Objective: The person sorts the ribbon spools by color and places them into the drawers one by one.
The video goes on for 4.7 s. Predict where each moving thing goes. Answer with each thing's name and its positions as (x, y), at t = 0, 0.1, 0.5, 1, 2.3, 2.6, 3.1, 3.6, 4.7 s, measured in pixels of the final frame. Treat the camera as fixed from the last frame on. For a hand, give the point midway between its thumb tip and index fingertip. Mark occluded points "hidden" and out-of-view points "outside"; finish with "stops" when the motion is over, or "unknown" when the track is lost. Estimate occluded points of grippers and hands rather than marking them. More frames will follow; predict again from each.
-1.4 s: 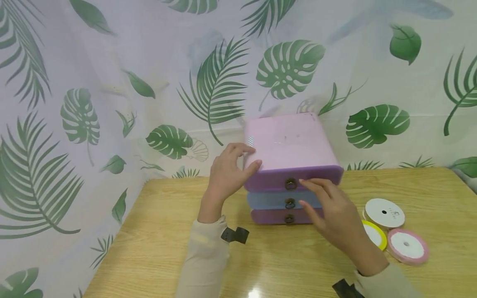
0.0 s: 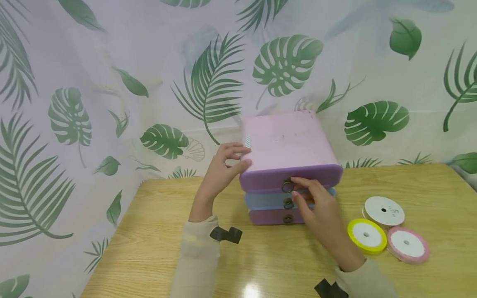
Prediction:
purple top drawer: (291, 178) (291, 178) (290, 178) (291, 178) (297, 199) (298, 203) (299, 205) stops
right hand: (296, 184) (295, 183) (293, 182) (291, 183) (298, 215) (298, 221) (299, 225) (299, 230) (335, 238)

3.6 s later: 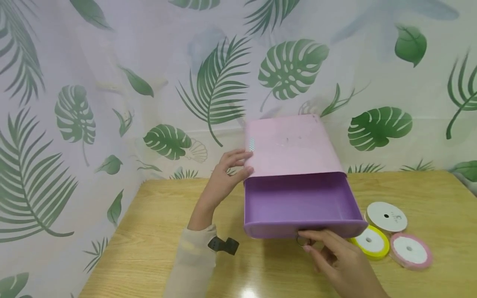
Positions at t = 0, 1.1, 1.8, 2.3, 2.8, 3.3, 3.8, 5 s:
yellow ribbon spool: (370, 241) (370, 241) (370, 241) (370, 241) (370, 241) (370, 243) (369, 244) (385, 237)
right hand: (302, 233) (338, 243) (370, 237) (367, 234) (365, 236) (362, 235) (360, 234) (371, 229)

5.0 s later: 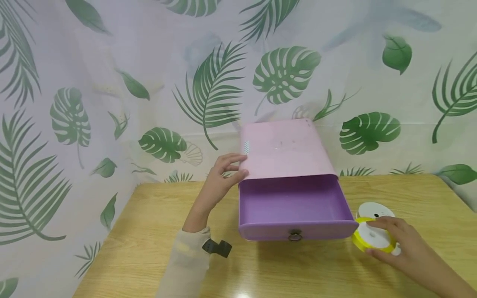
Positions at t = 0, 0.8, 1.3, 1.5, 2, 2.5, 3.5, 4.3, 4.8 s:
yellow ribbon spool: (374, 236) (389, 220) (388, 208) (382, 204) (354, 196) (327, 194) (292, 196) (284, 211) (284, 211)
right hand: (362, 230) (379, 217) (376, 208) (370, 206) (348, 201) (325, 200) (296, 201) (291, 200) (299, 202)

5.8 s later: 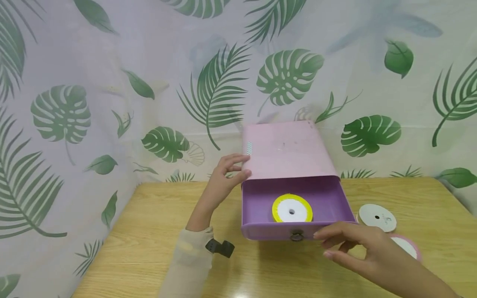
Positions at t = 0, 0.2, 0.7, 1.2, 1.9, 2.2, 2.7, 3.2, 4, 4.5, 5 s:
purple top drawer: (298, 214) (298, 214) (298, 214) (298, 213) (297, 210) (295, 204) (293, 195) (292, 190) (291, 185) stops
right hand: (321, 239) (318, 243) (309, 245) (301, 238) (300, 225) (297, 212) (296, 199) (294, 195) (293, 189) (294, 189) (299, 199)

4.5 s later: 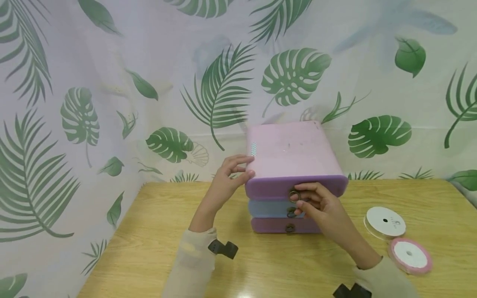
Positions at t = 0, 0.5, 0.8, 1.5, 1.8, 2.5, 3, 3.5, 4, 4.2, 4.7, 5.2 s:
blue middle drawer: (293, 209) (293, 209) (293, 209) (293, 209) (293, 209) (292, 208) (293, 208) (293, 211) (295, 216) (296, 220) (298, 229) (299, 233)
right hand: (299, 192) (304, 201) (308, 209) (302, 213) (297, 214) (289, 212) (289, 211) (289, 215) (292, 221) (293, 227) (296, 243) (299, 251)

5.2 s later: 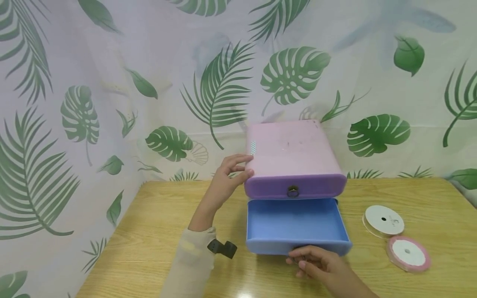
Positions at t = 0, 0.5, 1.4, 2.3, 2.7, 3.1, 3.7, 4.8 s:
right hand: (298, 249) (300, 254) (359, 252) (407, 230) (407, 231) (401, 237) (389, 244) (390, 242)

